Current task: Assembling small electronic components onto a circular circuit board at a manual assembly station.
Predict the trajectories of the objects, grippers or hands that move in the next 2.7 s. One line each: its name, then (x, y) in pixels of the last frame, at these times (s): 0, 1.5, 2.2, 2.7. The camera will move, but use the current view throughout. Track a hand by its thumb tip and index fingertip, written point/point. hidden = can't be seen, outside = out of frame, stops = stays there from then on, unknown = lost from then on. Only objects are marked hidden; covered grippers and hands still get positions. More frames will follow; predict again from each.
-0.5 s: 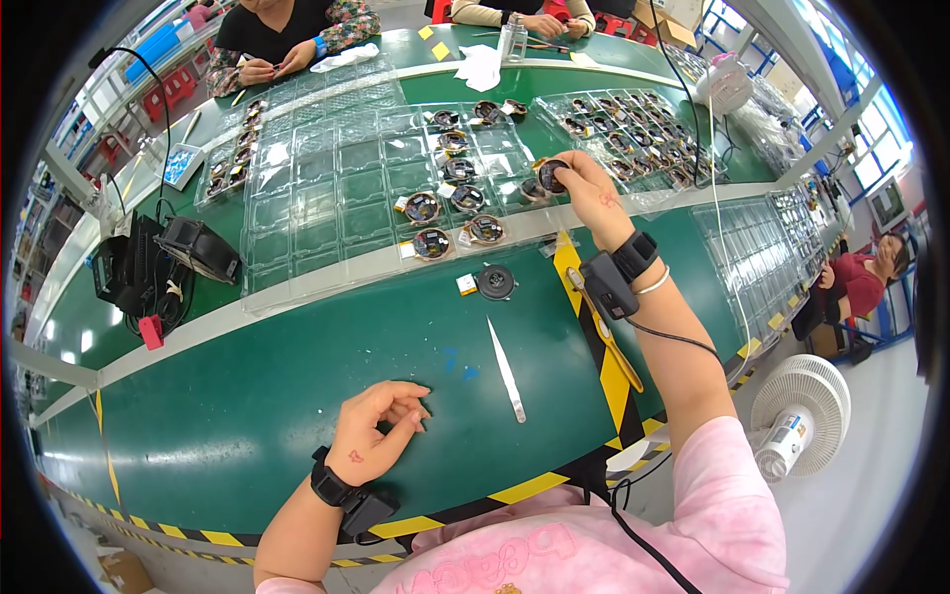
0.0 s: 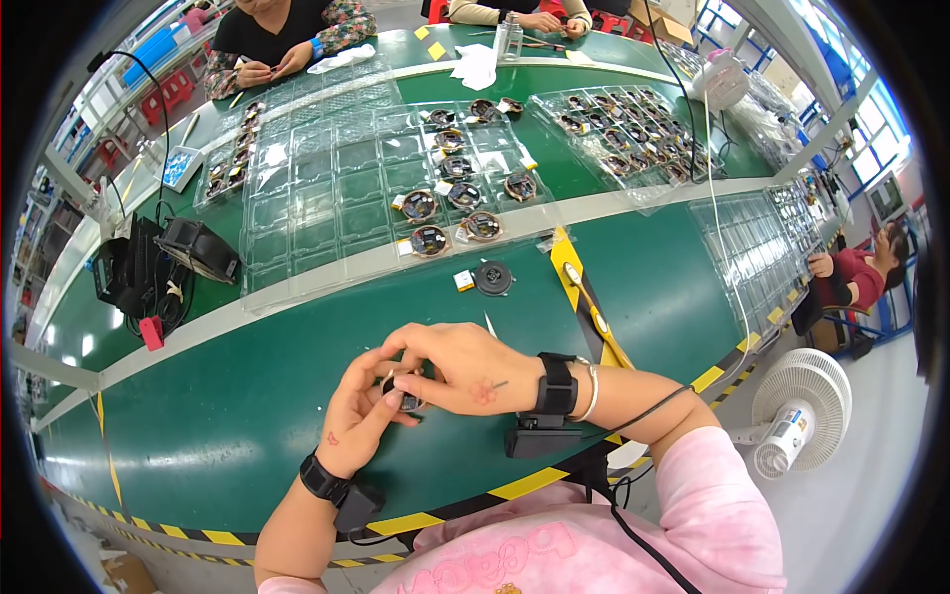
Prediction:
round black watch assembly with battery: (493, 278) (529, 175) (495, 193) (495, 193)
metal tweezers: (491, 328) (491, 328) (487, 354) (484, 371)
left hand: (396, 387)/(399, 356) (388, 383)/(392, 363) (425, 413)/(411, 358) (426, 422)/(413, 361)
right hand: (409, 375)/(398, 349) (533, 173)/(527, 161) (438, 383)/(431, 363) (473, 340)/(471, 327)

